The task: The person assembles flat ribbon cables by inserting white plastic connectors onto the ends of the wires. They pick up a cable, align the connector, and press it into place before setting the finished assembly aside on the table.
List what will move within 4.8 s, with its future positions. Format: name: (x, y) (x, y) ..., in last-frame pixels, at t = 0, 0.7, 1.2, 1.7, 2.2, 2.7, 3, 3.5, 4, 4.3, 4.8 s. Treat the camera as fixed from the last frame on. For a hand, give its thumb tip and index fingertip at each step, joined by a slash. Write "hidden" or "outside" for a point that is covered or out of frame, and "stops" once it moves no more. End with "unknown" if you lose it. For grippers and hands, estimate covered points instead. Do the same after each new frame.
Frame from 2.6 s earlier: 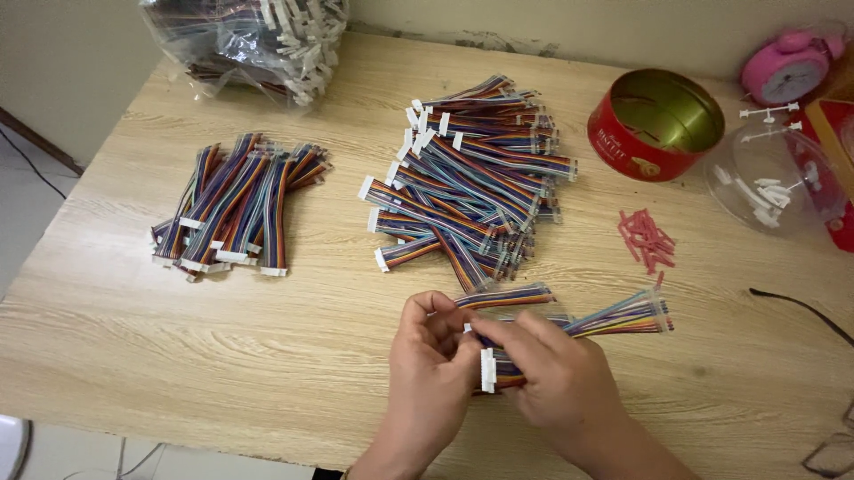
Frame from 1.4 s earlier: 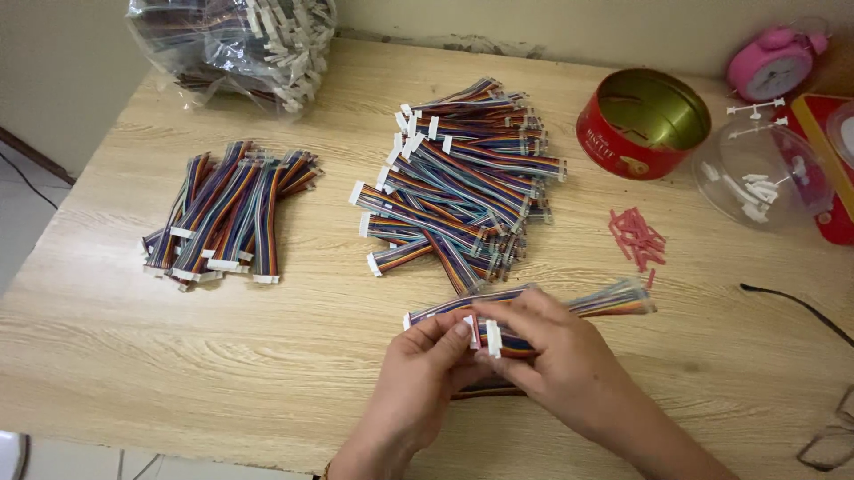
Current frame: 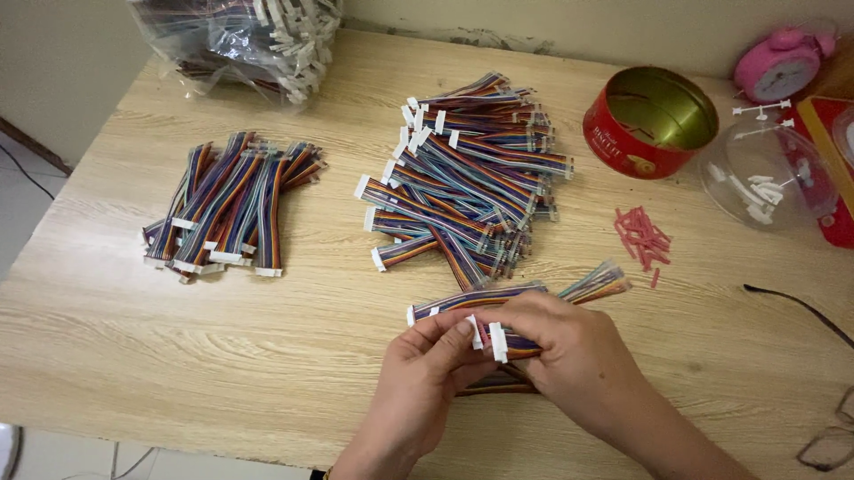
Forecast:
rainbow ribbon cable with white connector: (550, 304) (547, 301) (558, 337) (561, 301) (573, 313) (571, 317) (570, 315) (572, 310) (580, 312) stops
rainbow ribbon cable with thick white connector end: (544, 349) (666, 329) (689, 405) (543, 368) (549, 365) (547, 366) (549, 364) (553, 361) stops
small pink plastic strip: (482, 331) (459, 317) (466, 324) (474, 330) (481, 337) (483, 346) (485, 346) (481, 337) (488, 339) stops
left hand: (464, 323)/(479, 318) (455, 318)/(460, 313) (470, 312)/(475, 303) (464, 327)/(472, 319) (470, 339)/(478, 326) (468, 336)/(485, 334) (473, 336)/(489, 334) (467, 329)/(481, 326) (472, 333)/(487, 330) stops
right hand: (521, 359)/(477, 310) (636, 279)/(641, 256) (613, 350)/(614, 340) (524, 370)/(488, 308) (513, 376)/(486, 318) (525, 380)/(477, 324) (515, 381)/(479, 327) (514, 378)/(493, 292) (519, 378)/(487, 310) (515, 375)/(488, 323) (512, 377)/(496, 317)

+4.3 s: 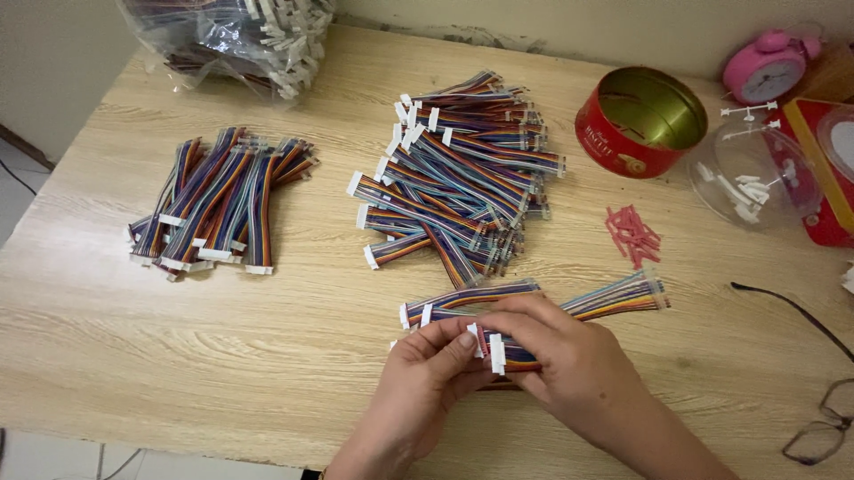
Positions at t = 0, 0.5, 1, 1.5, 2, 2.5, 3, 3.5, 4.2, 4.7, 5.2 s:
rainbow ribbon cable with white connector: (571, 311) (572, 310) (576, 312) (572, 320) (569, 322) (563, 316) (563, 316) (551, 309) (538, 316) (537, 321) (534, 325)
rainbow ribbon cable with thick white connector end: (547, 357) (548, 355) (550, 364) (548, 371) (548, 362) (557, 355) (552, 354) (552, 360) (581, 355) (589, 355) (592, 358)
left hand: (467, 334)/(482, 328) (471, 333)/(483, 328) (473, 340)/(482, 330) (480, 346)/(483, 325) (476, 339)/(483, 320) (464, 335)/(483, 318) (464, 331)/(483, 322) (459, 322)/(470, 315) (474, 343)/(477, 328) (474, 349)/(483, 333) (480, 353)/(489, 339)
right hand: (508, 373)/(481, 320) (505, 374)/(489, 314) (504, 381)/(483, 323) (524, 379)/(480, 321) (503, 373)/(487, 321) (498, 367)/(482, 318) (492, 371)/(478, 321) (493, 392)/(497, 295) (503, 351)/(514, 330) (507, 348)/(527, 337) (506, 358)/(521, 353)

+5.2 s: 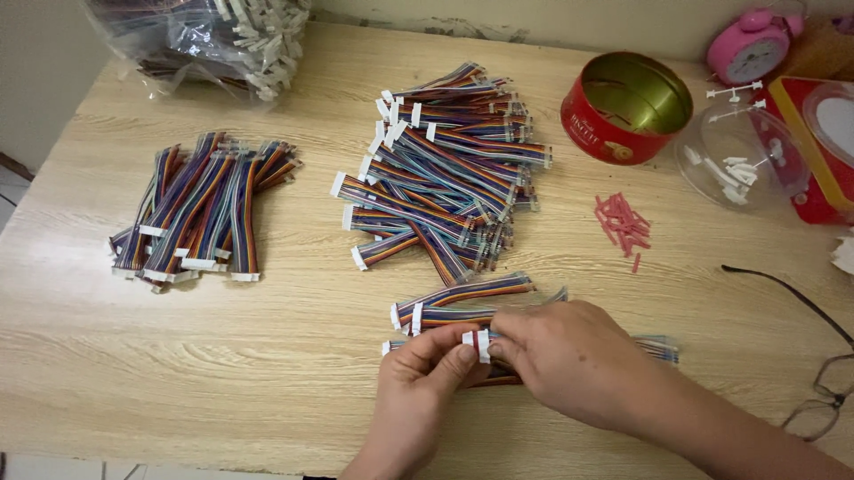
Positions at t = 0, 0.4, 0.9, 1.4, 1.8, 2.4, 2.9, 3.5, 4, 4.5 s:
rainbow ribbon cable with white connector: (520, 317) (521, 314) (523, 317) (530, 305) (480, 256) (495, 244) (511, 300) (530, 362) (523, 366) (480, 249)
rainbow ribbon cable with thick white connector end: (579, 348) (570, 345) (562, 346) (552, 334) (519, 345) (564, 378) (592, 399) (595, 360) (588, 359) (551, 331)
small pink plastic strip: (475, 341) (470, 341) (471, 343) hidden hidden hidden hidden (519, 325) hidden hidden
left hand: (468, 348)/(477, 333) (461, 344)/(474, 334) (460, 341)/(474, 332) (453, 331)/(467, 320) (433, 315)/(443, 305) (450, 317)/(455, 304) (461, 331)/(464, 312) (507, 331)/(513, 325) (492, 330)/(500, 333) (437, 290)/(441, 265)
right hand: (492, 352)/(508, 346) (493, 350)/(509, 345) (486, 348)/(508, 347) (487, 332)/(501, 331) (472, 360)/(475, 323) (515, 351)/(509, 347) (555, 337)/(552, 332) (539, 332)/(540, 328) (517, 360)/(514, 335) (514, 289)/(507, 277)

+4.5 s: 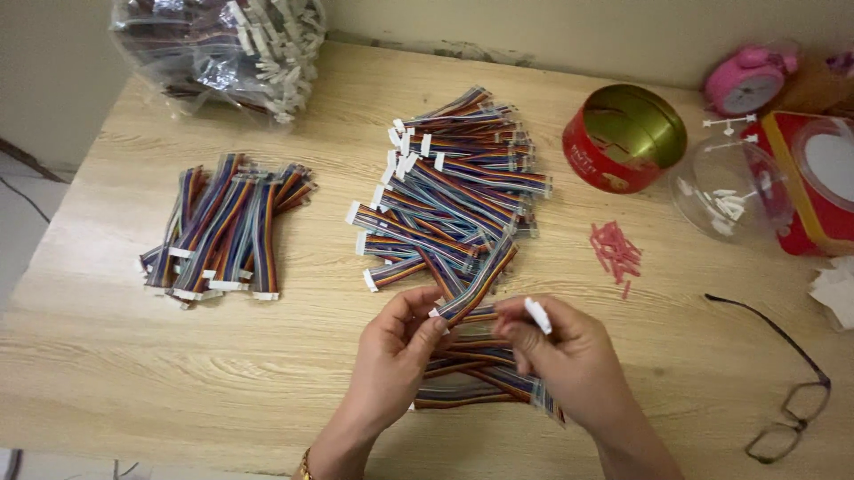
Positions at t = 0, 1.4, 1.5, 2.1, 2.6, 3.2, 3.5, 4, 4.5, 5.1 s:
rainbow ribbon cable with white connector: (480, 283) (517, 312) (522, 313) (521, 315) (518, 315) (508, 323) (519, 316) (525, 317) (519, 323) (506, 330)
rainbow ribbon cable with thick white connector end: (544, 367) (528, 358) (530, 358) (529, 364) (528, 362) (527, 358) (528, 356) (534, 361) (560, 357) (552, 361)
small pink plastic strip: hidden hidden hidden hidden hidden (459, 340) (464, 334) hidden hidden (471, 353)
left hand: (439, 321)/(443, 296) (457, 335)/(461, 317) (457, 335)/(460, 317) (460, 338)/(462, 317) (453, 338)/(457, 313) (447, 330)/(454, 318) (447, 328)/(456, 315) (458, 332)/(460, 316) (460, 334)/(463, 320) (467, 362)/(470, 348)
right hand: (512, 325)/(505, 313) (476, 367)/(476, 315) (473, 368)/(472, 316) (483, 369)/(467, 324) (484, 371)/(467, 323) (478, 366)/(461, 318) (481, 367)/(466, 314) (479, 368)/(469, 315) (492, 348)/(505, 341) (488, 361)/(508, 362)

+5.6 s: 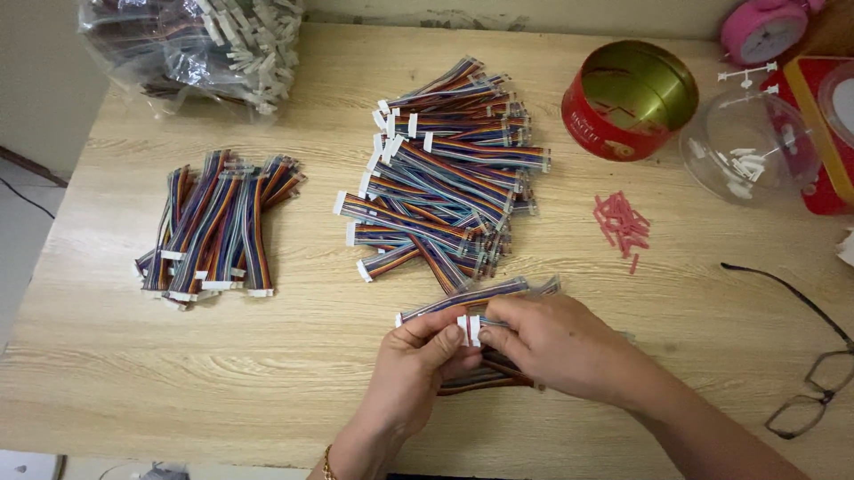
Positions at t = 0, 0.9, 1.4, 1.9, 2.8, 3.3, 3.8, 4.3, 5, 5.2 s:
rainbow ribbon cable with white connector: (512, 309) (509, 326) (509, 331) (511, 331) (515, 325) (486, 333) (467, 335) hidden hidden hidden
rainbow ribbon cable with thick white connector end: (554, 336) (542, 337) (540, 339) (536, 342) (542, 345) (569, 321) (532, 337) (575, 339) (554, 332) (579, 323)
small bunch of rainbow ribbon cables: (472, 341) (472, 341) (472, 341) (472, 341) (472, 341) (472, 341) (472, 341) (476, 344) (449, 362) (404, 331)
left hand: (454, 330)/(464, 316) (449, 324)/(460, 313) (452, 328)/(461, 317) (456, 330)/(465, 319) (453, 326)/(462, 317) (420, 333)/(429, 321) (409, 305)/(396, 263) (446, 387)/(431, 316) (405, 377)/(414, 333) (346, 360)/(354, 312)
right hand: (483, 334)/(507, 332) (478, 335)/(496, 343) (483, 338)/(502, 343) (476, 342)/(501, 349) (483, 341)/(505, 343) (532, 303)/(523, 311) (470, 348)/(478, 291) (524, 332)/(537, 302) (517, 334)/(528, 302) (546, 323)/(560, 296)

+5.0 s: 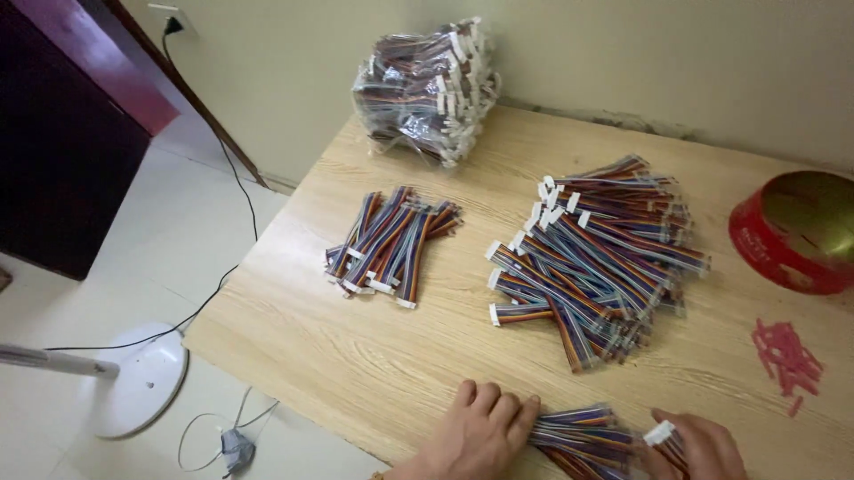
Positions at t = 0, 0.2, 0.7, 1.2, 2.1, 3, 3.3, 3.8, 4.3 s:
rainbow ribbon cable with thick white connector end: (683, 460) (718, 464) (731, 479) (832, 463) (786, 397) (651, 458) (637, 442) (638, 454) (631, 460)
small bunch of rainbow ribbon cables: (567, 435) (530, 387) (404, 225) stops
rainbow ribbon cable with white connector: (550, 283) (550, 283) (550, 283) (545, 293) (582, 411) (633, 420) (637, 421) (638, 424) (652, 434)
left hand: (513, 434)/(532, 395) (463, 395)/(484, 354) (418, 254)/(383, 224) (489, 261)/(477, 252) (519, 390)/(519, 355) (560, 392)/(563, 377) (562, 400)/(560, 376) (569, 411)/(570, 383) (569, 409)/(569, 381)
right hand: (635, 444)/(657, 414) (672, 448)/(698, 423) (677, 453)/(704, 423) (788, 430)/(809, 424) (755, 381)/(784, 369) (599, 441)/(598, 404) (589, 435)/(591, 389) (587, 452)/(574, 396) (580, 448)/(584, 398)

